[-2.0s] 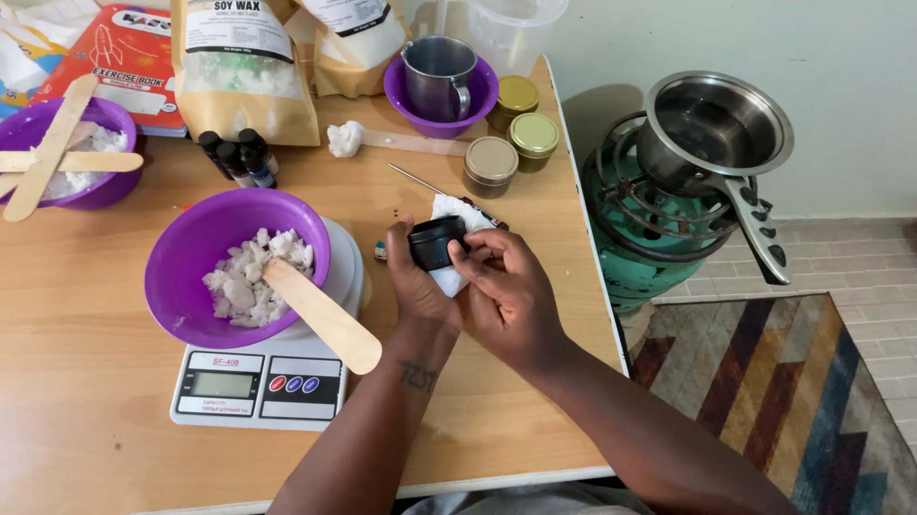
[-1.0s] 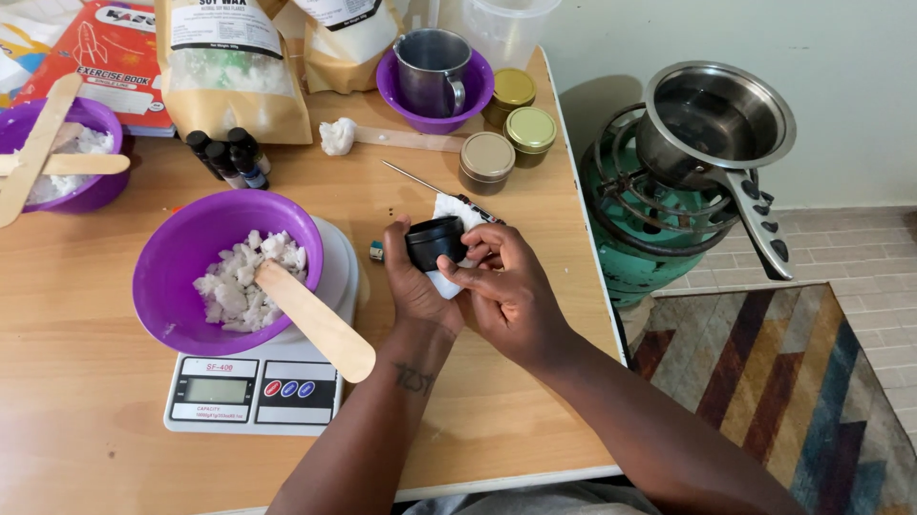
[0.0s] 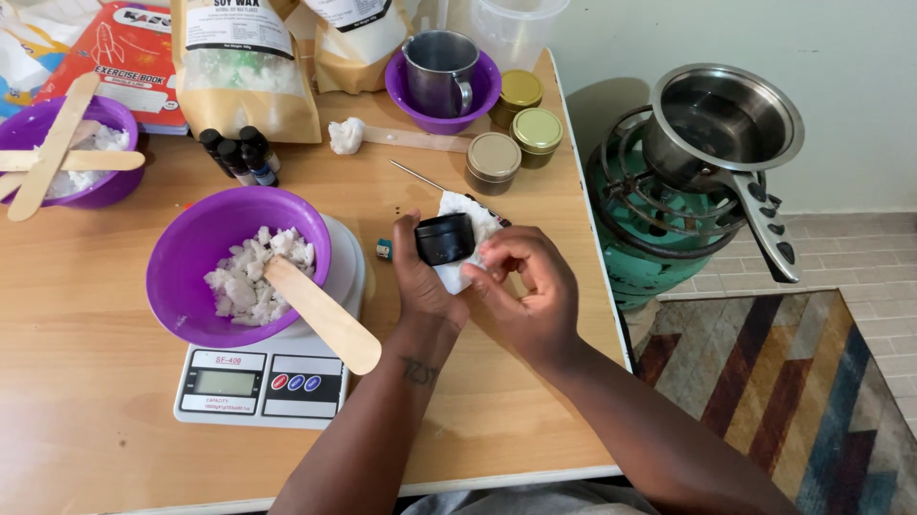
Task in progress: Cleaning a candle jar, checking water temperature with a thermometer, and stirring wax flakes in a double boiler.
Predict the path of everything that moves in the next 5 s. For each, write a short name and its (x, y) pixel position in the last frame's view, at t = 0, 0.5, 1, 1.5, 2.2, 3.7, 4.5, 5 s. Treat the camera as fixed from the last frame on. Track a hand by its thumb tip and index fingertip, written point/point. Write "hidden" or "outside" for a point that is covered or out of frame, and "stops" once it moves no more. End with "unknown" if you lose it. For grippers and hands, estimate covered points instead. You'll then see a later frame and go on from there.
white paper tissue: (474, 240) (480, 238) (478, 225) (473, 227) (506, 235) (468, 251) (452, 261) (479, 257)
right hand: (465, 266)/(485, 259) (485, 248)/(482, 257) (482, 257)/(459, 255) (479, 262)/(465, 274) (523, 220)/(521, 220) (475, 264)/(464, 249) (464, 263)/(451, 270) (484, 255)/(479, 230)

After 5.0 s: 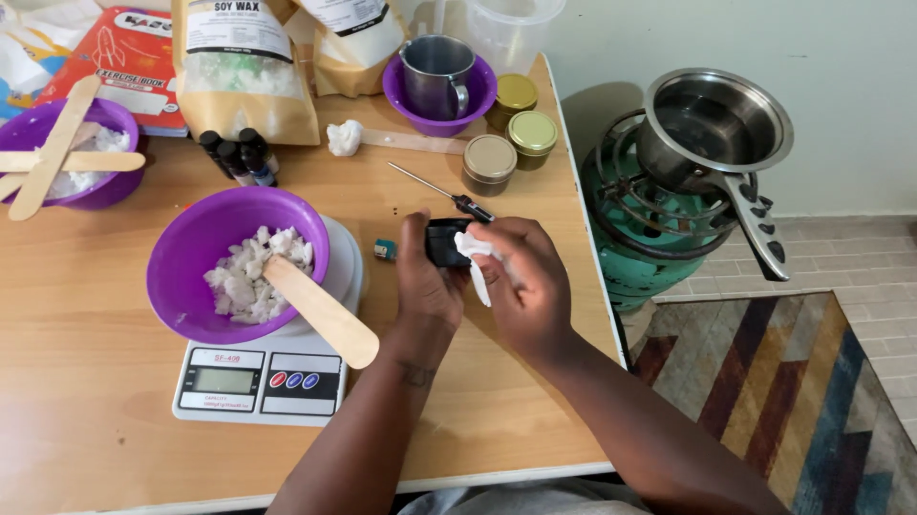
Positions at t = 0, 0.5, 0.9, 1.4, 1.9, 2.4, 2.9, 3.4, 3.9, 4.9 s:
black round candle tin: (446, 242) (449, 240) (441, 238) (465, 247) (454, 216) (468, 235) (458, 232) (431, 225) (468, 234) (457, 217)
white paper tissue: (474, 255) (451, 264) (477, 267) (540, 224) (542, 221) (524, 243) (505, 265) (527, 218) (488, 236) (484, 271)
left hand: (426, 209)/(452, 219) (423, 215)/(449, 223) (415, 201)/(461, 211) (415, 230)/(468, 201) (410, 189)/(459, 195) (458, 203)/(463, 217) (428, 206)/(458, 203) (396, 196)/(451, 197) (450, 203)/(482, 210) (387, 210)/(446, 190)
right hand: (479, 253)/(474, 229) (465, 270)/(442, 269) (484, 255)/(465, 257) (543, 226)/(571, 200) (545, 216)/(558, 189) (489, 244)/(479, 252) (509, 256)/(499, 234) (525, 232)/(537, 186) (498, 256)/(506, 238) (440, 248)/(453, 171)

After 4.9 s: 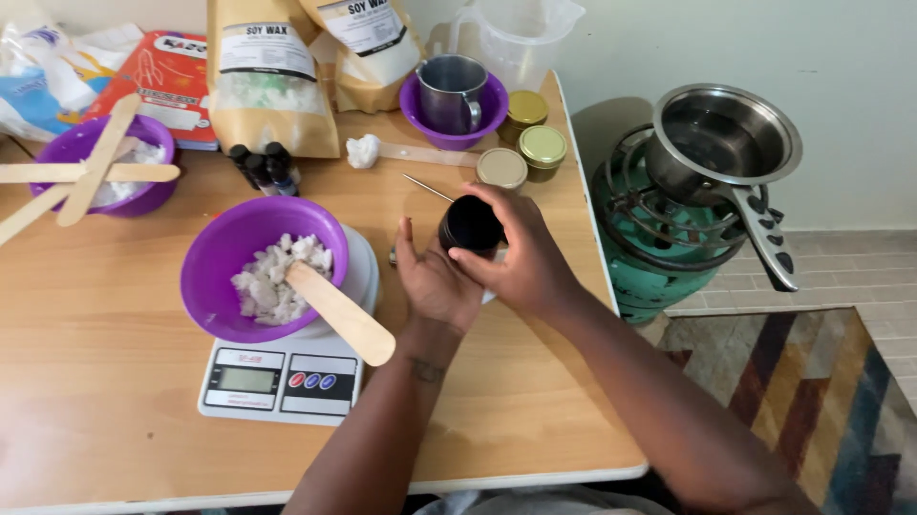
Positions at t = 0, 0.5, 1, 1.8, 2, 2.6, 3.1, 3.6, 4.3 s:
black round candle tin: (470, 227) (398, 192) stops
digital probe thermometer: (446, 197) (445, 206) (571, 173) (774, 152) (770, 138) (778, 140) (784, 142) (767, 135) (759, 124)
left hand: (403, 220)/(459, 202) (403, 237)/(457, 227) (410, 246)/(456, 235) (450, 244)/(484, 254) (449, 246)/(486, 253) (446, 245)/(485, 251) (445, 245)/(484, 253) (445, 246)/(484, 254) (437, 244)/(477, 251)
right hand: (453, 256)/(466, 183) (428, 170)/(442, 163) (585, 220)/(599, 208) (790, 147)/(789, 158) (790, 139)/(786, 141) (799, 135)/(795, 145) (818, 137)/(818, 147) (789, 133)/(791, 143) (781, 114)/(779, 121)

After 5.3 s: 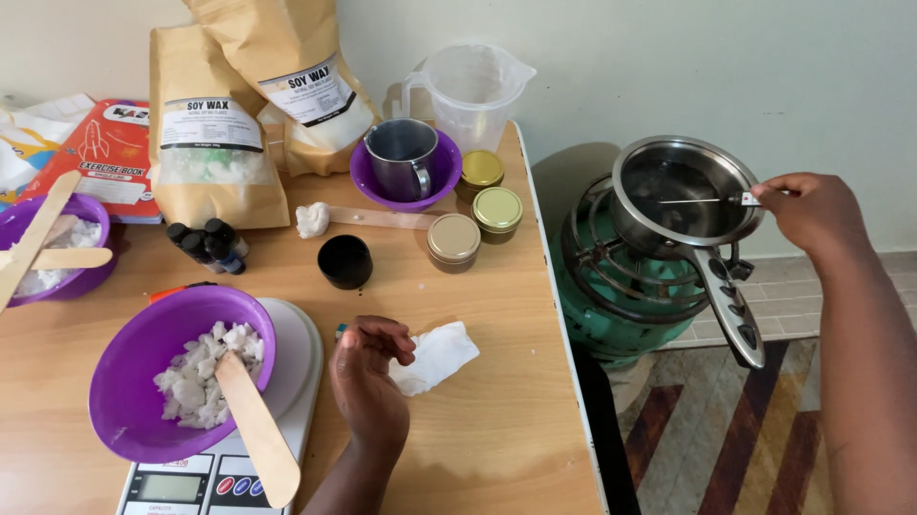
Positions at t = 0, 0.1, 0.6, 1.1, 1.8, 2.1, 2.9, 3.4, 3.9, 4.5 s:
digital probe thermometer: (722, 199) (730, 198) (714, 208) (736, 210) (721, 196) (725, 193) (698, 194) (708, 187) (707, 189) (718, 210)
right hand: (753, 186)/(759, 195) (759, 185)/(761, 197) (743, 196)/(743, 203) (764, 193)/(763, 200) (753, 182)/(745, 191) (757, 179)/(747, 192) (726, 180)/(721, 190) (733, 175)/(736, 184) (733, 174)/(734, 187) (739, 197)/(740, 206)

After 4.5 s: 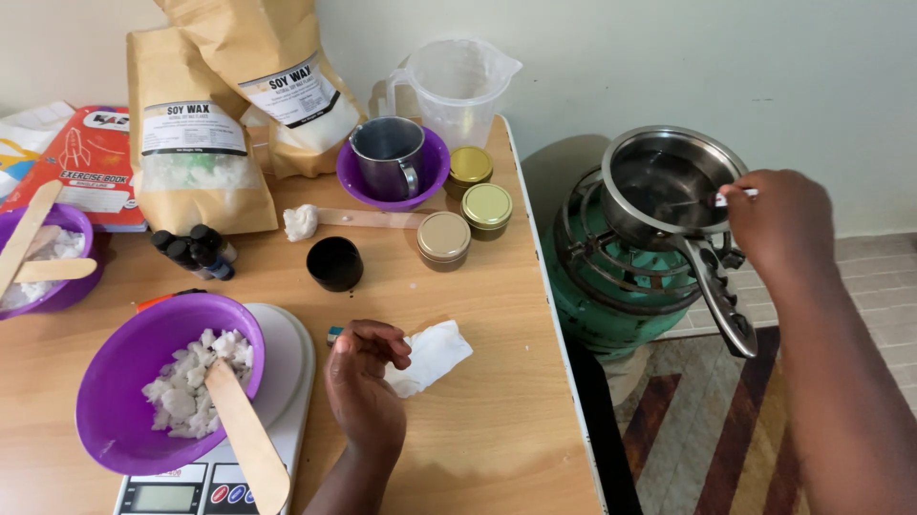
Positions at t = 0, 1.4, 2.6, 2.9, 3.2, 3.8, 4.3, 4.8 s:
digital probe thermometer: (708, 200) (696, 191) (709, 186) (723, 185) (727, 199) (674, 197) (693, 191) (695, 190)
left hand: (346, 344)/(397, 340) (343, 341)/(397, 339) (389, 319)/(418, 343) (385, 320)/(418, 344) (386, 322)/(421, 343) (385, 322)/(420, 344) (388, 323)/(423, 346) (450, 355)/(433, 329)
right hand: (729, 187)/(730, 196) (732, 193)/(731, 197) (746, 194)/(741, 200) (759, 187)/(759, 189) (756, 190)/(749, 196) (695, 185)/(697, 198) (729, 189)/(725, 197) (732, 192)/(728, 198)

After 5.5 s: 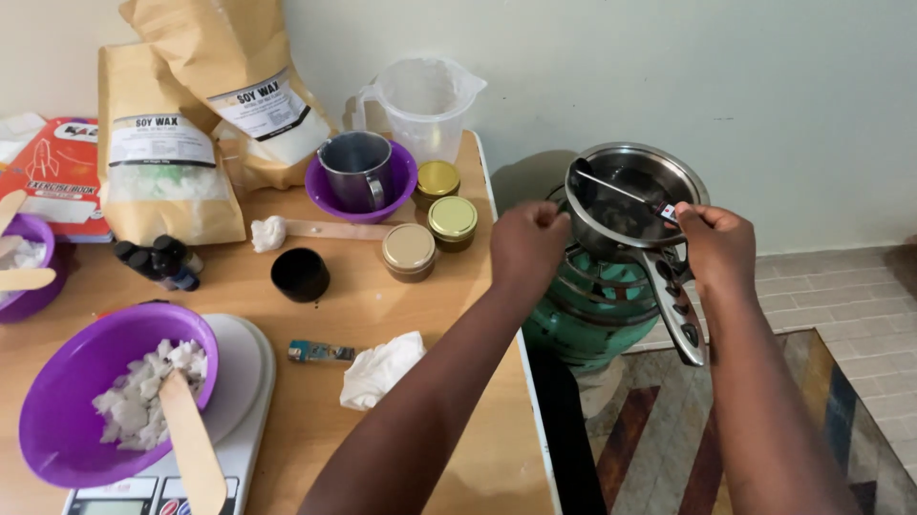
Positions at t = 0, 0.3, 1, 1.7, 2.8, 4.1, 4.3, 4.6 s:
white paper tissue: (381, 369) (381, 369) (381, 369) (381, 369) (381, 369) (351, 383) stops
digital probe thermometer: (648, 203) (640, 203) (714, 227) (749, 258) (375, 303) (365, 306) stops
black round tin lid: (579, 172) (585, 174) (619, 168) (580, 144) (363, 343) (340, 374) stops
left hand: (561, 220)/(554, 240) (568, 159)/(556, 180) (594, 177)/(610, 166) (568, 157)/(562, 156) (355, 350)/(343, 358) (314, 332)/(363, 337) (344, 332)/(374, 342) (349, 337)/(374, 347)
right hand: (681, 205)/(675, 209) (674, 205)/(667, 208) (753, 243)/(755, 238) (790, 294)/(781, 302) (408, 353)/(408, 339) (357, 392)/(347, 378) (364, 391)/(353, 372) (335, 412)/(348, 371)

